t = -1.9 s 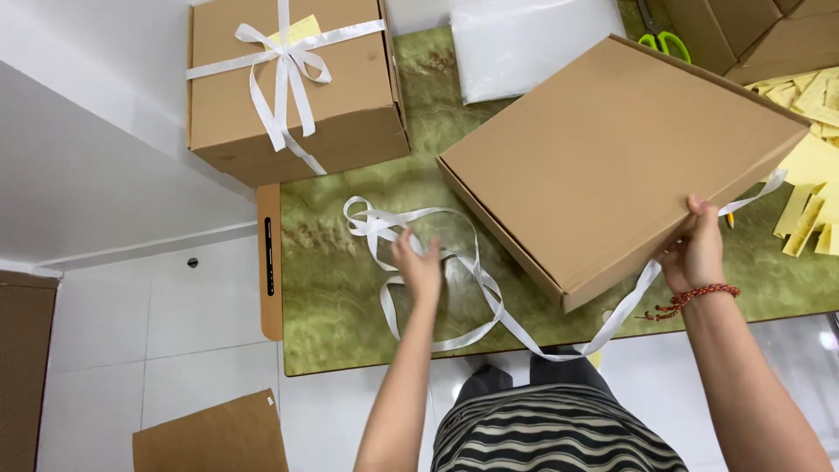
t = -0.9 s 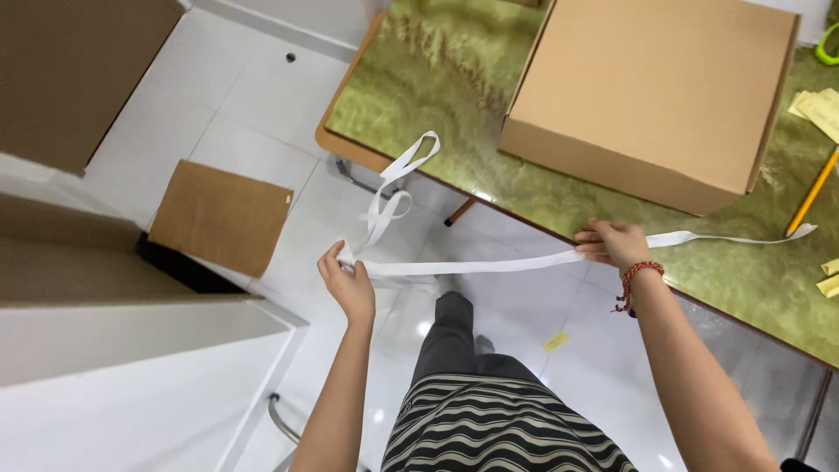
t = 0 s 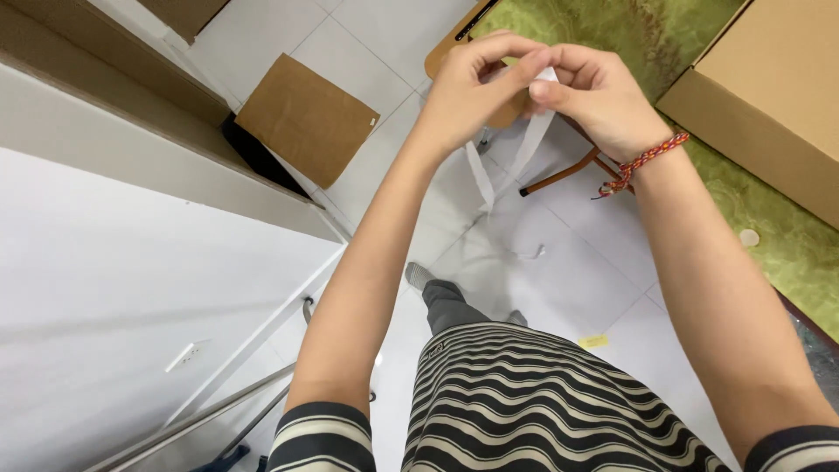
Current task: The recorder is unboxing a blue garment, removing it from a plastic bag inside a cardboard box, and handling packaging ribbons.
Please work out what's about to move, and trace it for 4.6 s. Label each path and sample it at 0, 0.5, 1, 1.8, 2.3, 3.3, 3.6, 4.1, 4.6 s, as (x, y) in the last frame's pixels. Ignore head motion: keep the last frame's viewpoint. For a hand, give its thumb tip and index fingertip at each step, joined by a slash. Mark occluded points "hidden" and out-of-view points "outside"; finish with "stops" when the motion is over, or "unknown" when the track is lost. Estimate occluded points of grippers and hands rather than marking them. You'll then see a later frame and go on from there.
long white ribbon: (535, 118) (506, 58) (490, 79) (504, 139) (493, 157) (664, 132) (609, 160) (530, 152) (614, 178)
left hand: (541, 63)/(548, 66) (430, 67)/(432, 77) (449, 90)/(447, 104) (537, 80)/(568, 81) (409, 36)/(450, 29) (598, 144)/(659, 195) (658, 100)/(710, 111) (468, 42)/(501, 26) (519, 133)/(570, 150)
right hand: (535, 94)/(524, 76) (555, 36)/(549, 48) (507, 73)/(497, 85) (545, 85)/(507, 112) (554, 215)/(543, 235) (730, 43)/(720, 2) (582, 153)/(568, 166) (571, 214)/(549, 222) (627, 171)/(610, 173)

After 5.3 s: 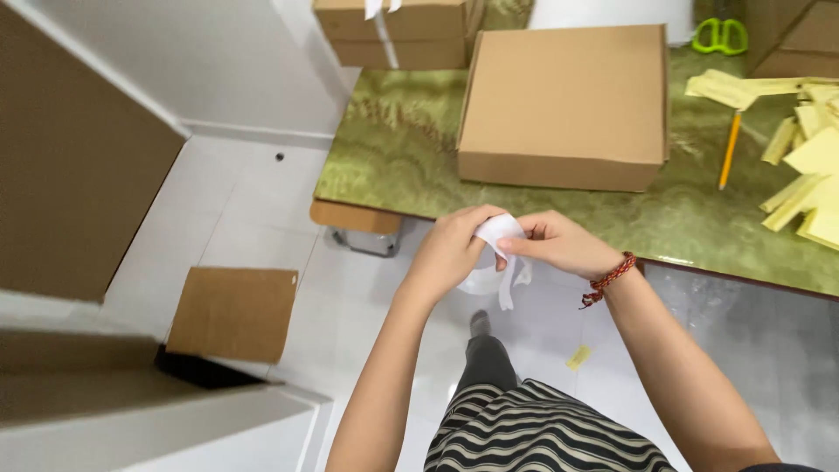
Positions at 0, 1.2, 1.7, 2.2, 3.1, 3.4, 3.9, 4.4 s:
brown cardboard mailer box: (564, 105) (564, 105) (564, 105) (564, 105) (534, 153) (521, 158) (502, 171) (505, 194)
long white ribbon: (498, 252) outside outside outside hidden hidden hidden hidden
left hand: (479, 236)/(507, 219) (819, 212)/outside (756, 172)/(774, 166) (609, 146)/(619, 141) (429, 207)/(418, 211) (423, 212)/(415, 222) (410, 233)/(408, 245) (427, 265)/(427, 273)
right hand: (500, 247)/(496, 253) outside outside (804, 203)/outside (628, 190)/(631, 187) (615, 193)/(618, 191) (597, 182)/(599, 179) (601, 173)/(597, 180)

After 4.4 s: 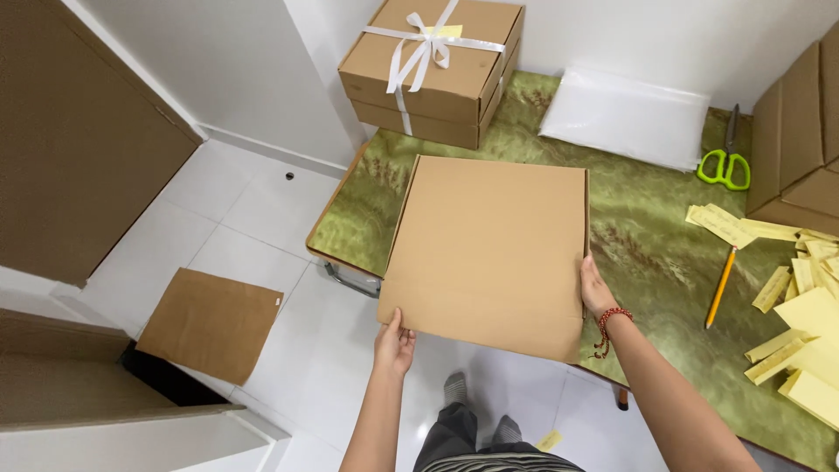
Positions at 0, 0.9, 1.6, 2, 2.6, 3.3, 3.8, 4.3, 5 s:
brown cardboard mailer box: (488, 252) (470, 197) (461, 172) (456, 177) (475, 190) stops
clear plastic zip bag: hidden (474, 239) (474, 239) (474, 239) (490, 204) (508, 278) (502, 306) (505, 306) (494, 311)
left hand: (398, 304)/(398, 310) (347, 117)/(364, 105) (429, 213)/(403, 195) (425, 281)/(421, 228) (408, 220)/(382, 176) (402, 262)/(400, 238) (411, 377)/(409, 376) (424, 384)/(425, 393) (397, 385)/(401, 404)
right hand: (586, 251)/(584, 251) (556, 276)/(569, 259) (553, 271)/(567, 231) (542, 272)/(556, 248) (573, 201)/(586, 201) (621, 255)/(614, 254) (608, 385)/(607, 387) (417, 413)/(419, 418) (473, 391)/(467, 405)

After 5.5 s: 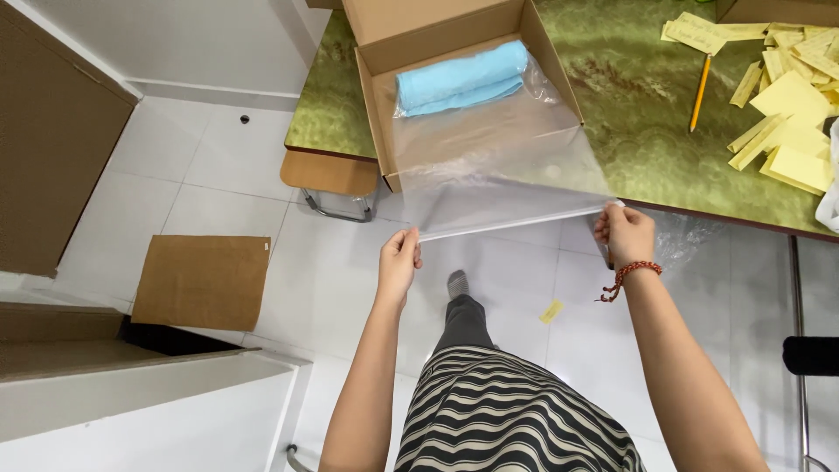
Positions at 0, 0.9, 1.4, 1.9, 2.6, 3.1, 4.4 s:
clear plastic zip bag: (496, 155) (498, 149) (500, 151) (502, 147) (507, 148) (521, 133) (543, 189)
rolled light blue garment: (461, 80) (461, 80) (461, 80) (461, 80) (461, 80) (461, 80) (476, 119)
left hand: (415, 230)/(419, 247) (412, 222)/(414, 239) (414, 227)/(413, 232) (486, 221)/(469, 201) (481, 200)/(483, 185) (499, 129)/(490, 131) (440, 106)/(443, 107)
right hand: (609, 204)/(601, 217) (526, 229)/(539, 207) (538, 210)/(534, 214) (541, 204)/(534, 216) (551, 206)/(542, 220) (564, 217)/(559, 240) (469, 133)/(491, 157)

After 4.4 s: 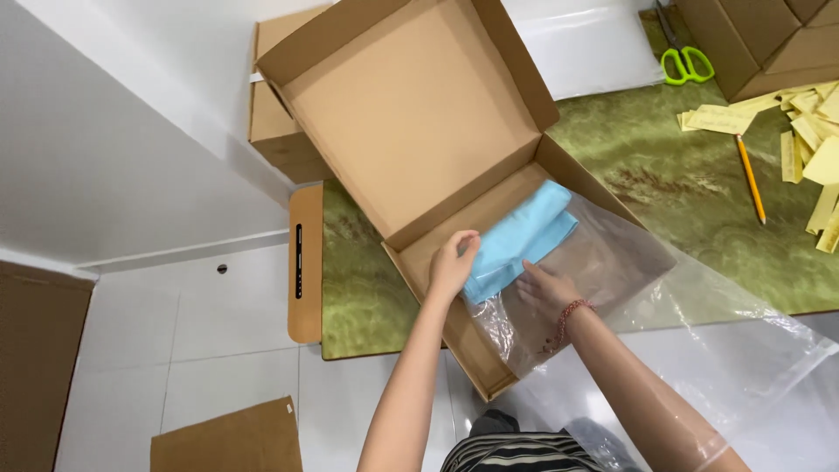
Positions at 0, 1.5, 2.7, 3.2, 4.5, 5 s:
clear plastic zip bag: (636, 315) (605, 258) (582, 279) (492, 233) (482, 231) (472, 238)
rolled light blue garment: (519, 241) (537, 185) (548, 250) (599, 210) (645, 194) (699, 225)
left hand: (478, 239)/(476, 234) (399, 223)/(411, 216) (404, 151)/(418, 154) (284, 175)/(302, 174) (343, 268)/(344, 266) (381, 256)/(354, 233)
right hand: (519, 259)/(538, 268) (523, 206)/(541, 178) (565, 264)/(544, 231) (608, 227)/(600, 212) (657, 216)/(656, 170) (686, 249)/(720, 207)

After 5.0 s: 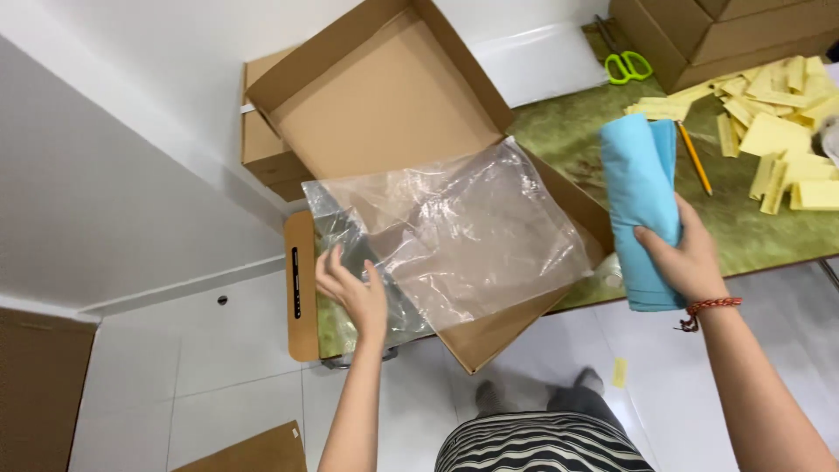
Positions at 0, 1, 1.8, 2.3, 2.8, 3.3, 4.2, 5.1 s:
rolled light blue garment: (645, 212) outside outside outside outside outside outside outside
left hand: (367, 265)/(340, 245) (806, 319)/(783, 315) outside outside outside outside outside outside
right hand: (642, 237)/(668, 197) outside outside outside outside outside outside outside

